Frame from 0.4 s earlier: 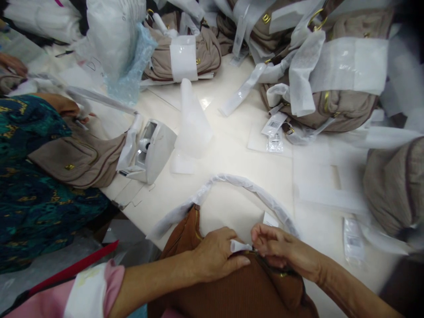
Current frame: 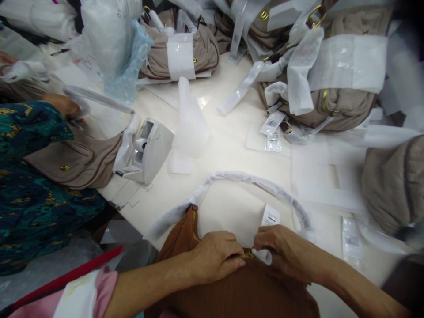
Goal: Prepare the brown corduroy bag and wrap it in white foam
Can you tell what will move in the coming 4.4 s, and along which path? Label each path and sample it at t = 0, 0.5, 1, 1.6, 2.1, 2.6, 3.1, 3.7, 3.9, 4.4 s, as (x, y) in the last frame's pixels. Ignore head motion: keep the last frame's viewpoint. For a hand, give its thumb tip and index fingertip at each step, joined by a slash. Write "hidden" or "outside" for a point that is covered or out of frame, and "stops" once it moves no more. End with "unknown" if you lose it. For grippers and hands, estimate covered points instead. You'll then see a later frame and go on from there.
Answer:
brown corduroy bag: (232, 288) (239, 295) (246, 302) (250, 315) (252, 312) (258, 303) (260, 292) (258, 299) stops
left hand: (245, 265)/(241, 262) (248, 271)/(244, 266) (254, 283)/(253, 275) (260, 302)/(254, 295) (258, 286)/(256, 279) (250, 295)/(230, 269) (239, 279)/(221, 261) (268, 288)/(259, 277) (267, 283)/(263, 269) (263, 276)/(261, 269)
right hand: (269, 254)/(265, 261) (271, 260)/(266, 261) (275, 275)/(255, 257) (281, 293)/(274, 291) (283, 281)/(272, 282) (293, 300)/(286, 297) (283, 276)/(276, 275) (275, 279)/(272, 278) (284, 276)/(273, 274) (282, 274)/(274, 276)

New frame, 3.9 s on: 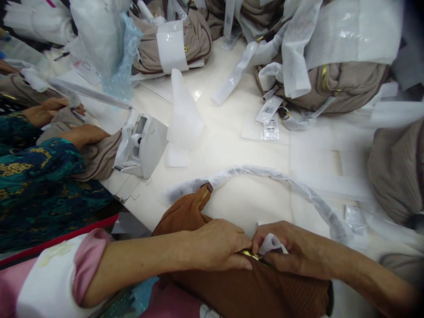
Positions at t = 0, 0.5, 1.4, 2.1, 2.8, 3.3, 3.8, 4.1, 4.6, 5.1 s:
brown corduroy bag: (242, 281) (244, 280) (243, 284) (241, 280) (228, 283) (215, 290) (214, 291) (209, 294) (208, 291) (206, 290)
left hand: (253, 268)/(252, 256) (249, 262)/(249, 256) (247, 268)/(246, 269) (239, 262)/(239, 263) (234, 252)/(232, 254) (224, 260)/(233, 235) (220, 282)/(222, 261) (216, 279)/(220, 253) (213, 282)/(215, 253) (214, 274)/(217, 245)
right hand: (269, 261)/(258, 260) (269, 260)/(261, 262) (264, 264)/(261, 266) (243, 246)/(244, 251) (249, 269)/(249, 280) (238, 268)/(247, 282) (232, 285)/(227, 289) (229, 286)/(225, 289) (230, 285)/(232, 296) (220, 268)/(223, 275)

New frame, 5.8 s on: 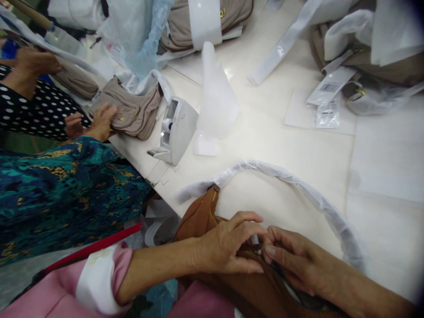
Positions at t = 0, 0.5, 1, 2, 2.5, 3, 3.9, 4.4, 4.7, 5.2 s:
brown corduroy bag: (252, 286) (266, 279) (282, 279) (284, 279) (273, 280) (281, 275) (261, 262) (261, 262) (254, 257) (248, 251)
left hand: (263, 279)/(266, 235) (258, 258)/(251, 246) (256, 263)/(245, 258) (250, 257)/(239, 257) (359, 313)/(352, 283) (367, 288)/(367, 282) (359, 273)/(348, 257) (267, 217)/(268, 201) (213, 191)/(210, 184) (220, 182)/(216, 173)
right hand: (264, 244)/(266, 254) (292, 257)/(281, 251) (375, 291)/(335, 283) outside (378, 307)/(366, 297) (412, 296)/(390, 277) (397, 275)/(378, 252) outside/(412, 257) (354, 235)/(343, 224) (338, 243)/(369, 238)

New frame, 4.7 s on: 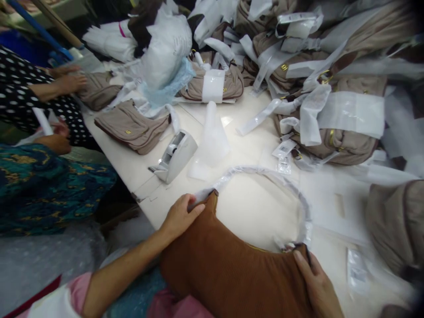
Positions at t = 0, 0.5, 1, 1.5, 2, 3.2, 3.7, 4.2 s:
brown corduroy bag: (232, 272) (227, 269) (224, 275) (223, 271) outside (243, 270) (240, 269) (240, 266)
left hand: (205, 209)/(201, 203) (210, 203)/(207, 195) (213, 242)/(214, 217) (245, 290)/(251, 255) (173, 263)/(236, 246) (197, 226)/(199, 212) (233, 271)/(243, 244) (224, 268)/(241, 246)
right hand: (299, 251)/(295, 246) (290, 257)/(310, 256) (290, 298)/(300, 288) (276, 296)/(267, 278) unknown

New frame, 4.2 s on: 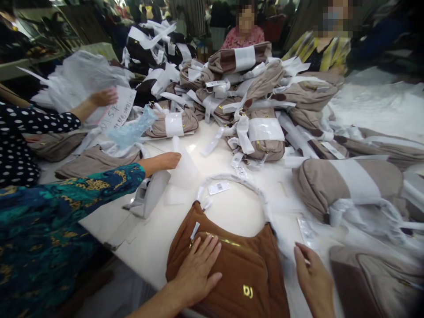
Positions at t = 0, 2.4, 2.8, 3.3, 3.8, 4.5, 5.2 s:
brown corduroy bag: (227, 265) (227, 278) (236, 259) (217, 240) (217, 244) (213, 246) (216, 240)
left hand: (216, 274)/(223, 246) (240, 261)/(225, 243) (232, 229)/(214, 217) (228, 228)/(216, 218) (226, 229)/(228, 211) (193, 278)/(205, 264) (195, 277)/(210, 260)

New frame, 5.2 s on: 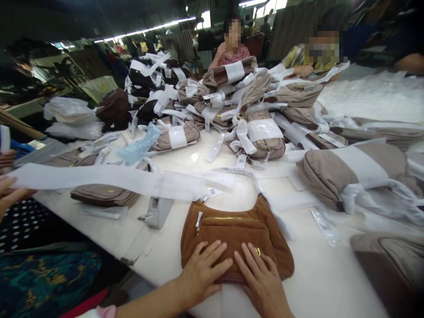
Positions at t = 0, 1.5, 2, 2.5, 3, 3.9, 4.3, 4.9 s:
white foam strip: hidden hidden outside (329, 198) (254, 281) (258, 310) (223, 307) outside
right hand: (237, 278)/(235, 254) outside outside (339, 196)/(323, 190) (293, 260)/(267, 248) outside outside outside

